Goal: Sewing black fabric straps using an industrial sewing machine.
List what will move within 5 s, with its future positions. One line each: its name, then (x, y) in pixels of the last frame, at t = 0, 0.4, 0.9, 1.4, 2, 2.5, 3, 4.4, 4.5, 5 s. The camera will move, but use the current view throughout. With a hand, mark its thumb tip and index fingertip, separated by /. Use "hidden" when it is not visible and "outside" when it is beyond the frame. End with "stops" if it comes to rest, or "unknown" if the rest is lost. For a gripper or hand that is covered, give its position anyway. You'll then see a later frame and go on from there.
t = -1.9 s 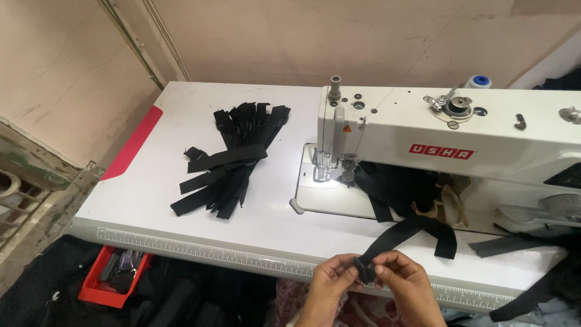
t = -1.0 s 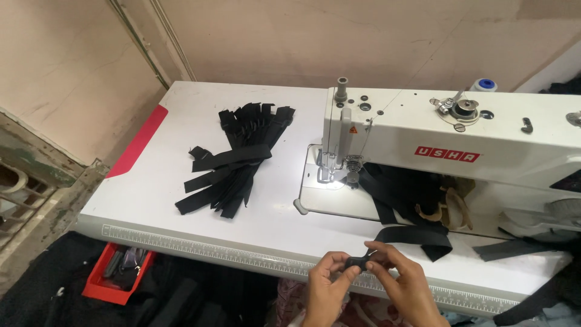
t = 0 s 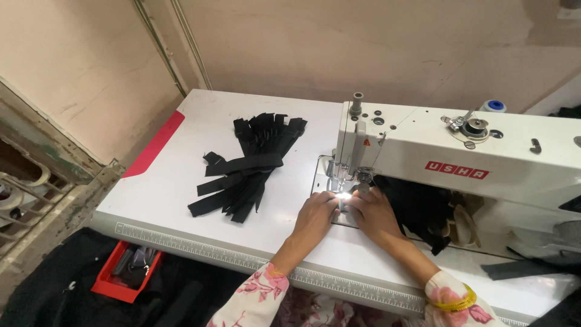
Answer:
black strap with buckle: (352, 205) (344, 202) (343, 198) (343, 197) (393, 213) (396, 217) stops
black strap with buckle: (244, 163) (244, 163) (244, 163) (244, 163) (244, 163) (244, 163) (244, 163) (359, 266) stops
bunch of black straps: (416, 208) (416, 208) (416, 208) (416, 208) (415, 192) (364, 124) (381, 115) hidden hidden (379, 99)
left hand: (336, 210)/(337, 201) (333, 207)/(336, 199) (334, 203)/(335, 194) (335, 198)/(335, 187) (334, 187)/(334, 177) (335, 189)/(333, 185) (317, 181)/(317, 169) (347, 301)/(354, 289) (343, 293)/(346, 276) (338, 265)/(343, 262)
right hand: (351, 210)/(350, 206) (345, 209)/(345, 202) (343, 206)/(343, 200) (345, 201)/(346, 196) (377, 179)/(382, 164) (357, 149)/(368, 129) (365, 113)/(383, 89) (357, 253)/(349, 250) (361, 261)/(357, 253) (358, 281)/(345, 260)

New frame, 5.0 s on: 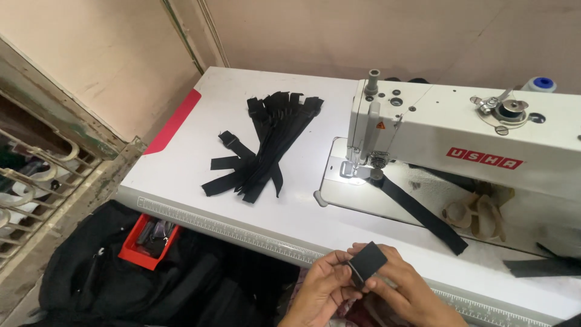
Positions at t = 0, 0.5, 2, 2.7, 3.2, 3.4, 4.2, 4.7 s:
black strap with buckle: (365, 268) (370, 271) (401, 206) (412, 210) (416, 215) (416, 215) (429, 205) (427, 207)
left hand: (346, 263)/(352, 260) (354, 264)/(354, 257) (356, 243)/(360, 239) (370, 261)/(366, 254) (365, 261)/(361, 256) (364, 255)/(361, 252) (354, 201)/(354, 193) (351, 199)/(357, 191)
right hand: (366, 283)/(354, 259) (368, 268)/(361, 252) (381, 256)/(377, 254) (388, 265)/(383, 261) (385, 260)/(386, 248) (385, 256)/(383, 236) (362, 191)/(371, 189) (364, 202)/(367, 195)

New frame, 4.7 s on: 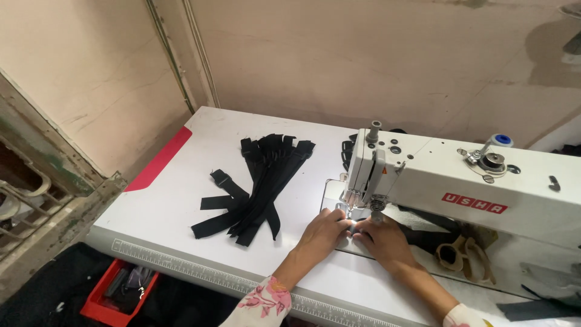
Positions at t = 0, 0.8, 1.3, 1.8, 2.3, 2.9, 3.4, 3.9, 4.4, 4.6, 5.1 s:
black strap with buckle: (418, 238) (415, 234) (416, 234) (418, 234) (412, 229) (417, 232) (414, 226) stops
black strap with buckle: (239, 195) (239, 195) (239, 195) (239, 195) (239, 195) (238, 180) (341, 228) (366, 286) (388, 258) (406, 261) (404, 259)
left hand: (346, 233)/(352, 224) (340, 233)/(347, 222) (339, 232)/(347, 222) (340, 227)/(346, 215) (323, 209)/(326, 197) (217, 162)/(209, 163) (327, 244)/(324, 235) (353, 280)/(356, 270) (350, 270)/(349, 268) (356, 280)/(356, 275) (360, 289)/(361, 278)
right hand: (358, 235)/(360, 228) (355, 234)/(354, 226) (354, 232)/(352, 224) (352, 228)/(356, 221) (358, 227)/(357, 218) (360, 229)/(361, 225) (343, 257)/(348, 234) (358, 278)/(352, 251) (396, 272)/(398, 260) (373, 289)/(370, 283) (376, 296)/(367, 286)

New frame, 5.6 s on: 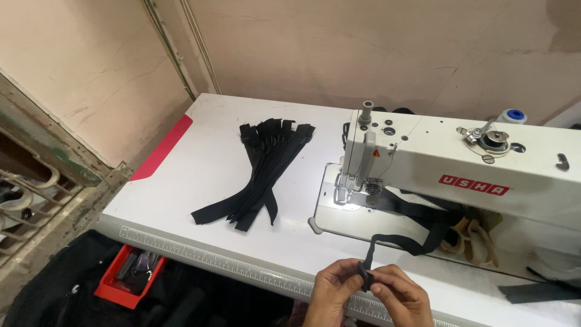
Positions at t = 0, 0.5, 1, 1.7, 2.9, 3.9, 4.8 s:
black strap with buckle: (407, 243) (405, 244) (423, 246) (415, 222) (412, 210) (420, 212) hidden
black strap with buckle: (255, 156) (255, 156) (255, 156) (255, 156) (255, 156) (259, 144) (387, 288)
left hand: (362, 277)/(362, 264) (361, 278)/(349, 270) (357, 256)/(350, 250) (344, 219)/(347, 211) (345, 208)/(345, 198) (248, 127)/(242, 128) (369, 267)/(370, 256)
right hand: (376, 284)/(368, 274) (370, 277)/(368, 270) (367, 253)/(369, 244) (355, 220)/(356, 212) (353, 208)/(356, 202) (366, 217)/(364, 209) (377, 262)/(376, 245)

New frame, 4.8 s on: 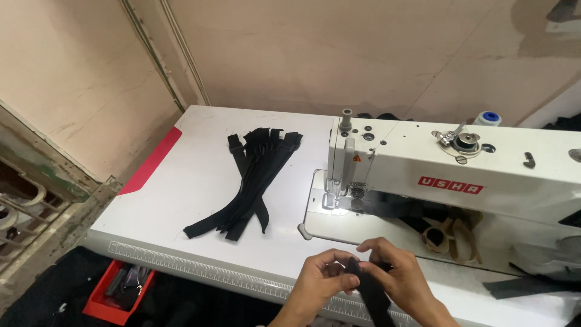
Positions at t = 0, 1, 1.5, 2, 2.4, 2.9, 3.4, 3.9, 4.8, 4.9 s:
black strap with buckle: (373, 295) (399, 264) (416, 255) (415, 246) (416, 248) (412, 249) (416, 258) (407, 241) (401, 235) (403, 234)
left hand: (357, 275)/(358, 264) (336, 260)/(342, 257) (344, 267)/(348, 264) (349, 271)/(354, 265) (353, 277)/(348, 268) (349, 273)/(345, 265) (333, 228)/(327, 218) (328, 227)/(330, 217) (327, 216)/(327, 207) (329, 215)/(328, 206)
right hand: (366, 269)/(364, 251) (405, 254)/(407, 252) (367, 274)/(360, 273) (366, 280)/(360, 272) (363, 280)/(363, 275) (360, 275)/(359, 271) (348, 225)/(345, 220) (340, 226)/(341, 218) (333, 217)/(338, 212) (334, 216)/(339, 211)

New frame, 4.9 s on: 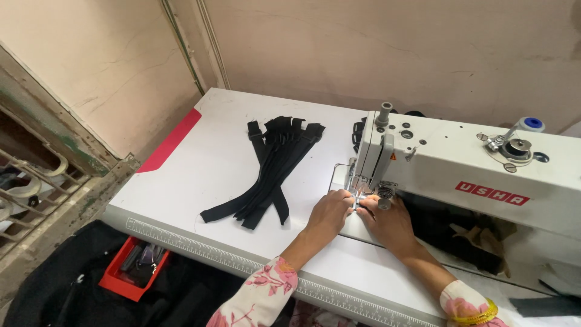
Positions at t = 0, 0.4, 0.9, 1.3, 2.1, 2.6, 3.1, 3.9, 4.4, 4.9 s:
black strap with buckle: (439, 238) (440, 232) (446, 223) (445, 210) (472, 244) stops
black strap with buckle: (271, 174) (271, 174) (267, 169) (258, 141) (365, 273) (380, 284) (432, 266) (443, 258) (439, 250) (443, 253)
left hand: (353, 210)/(353, 201) (344, 193)/(345, 185) (253, 132)/(238, 126) (241, 99)/(235, 101) (349, 260)/(358, 252) (370, 276)/(371, 274) (368, 266)/(369, 267) (380, 284)/(386, 275) (381, 289)/(372, 282) (370, 269)/(364, 265)
right hand: (358, 212)/(363, 207) (372, 217)/(373, 209) (383, 214)/(381, 206) (381, 214)/(379, 205) (383, 265)/(377, 257) (383, 280)/(376, 272) (435, 257)/(443, 245) (394, 292)/(387, 283) (392, 284)/(387, 278) (384, 264)/(382, 254)

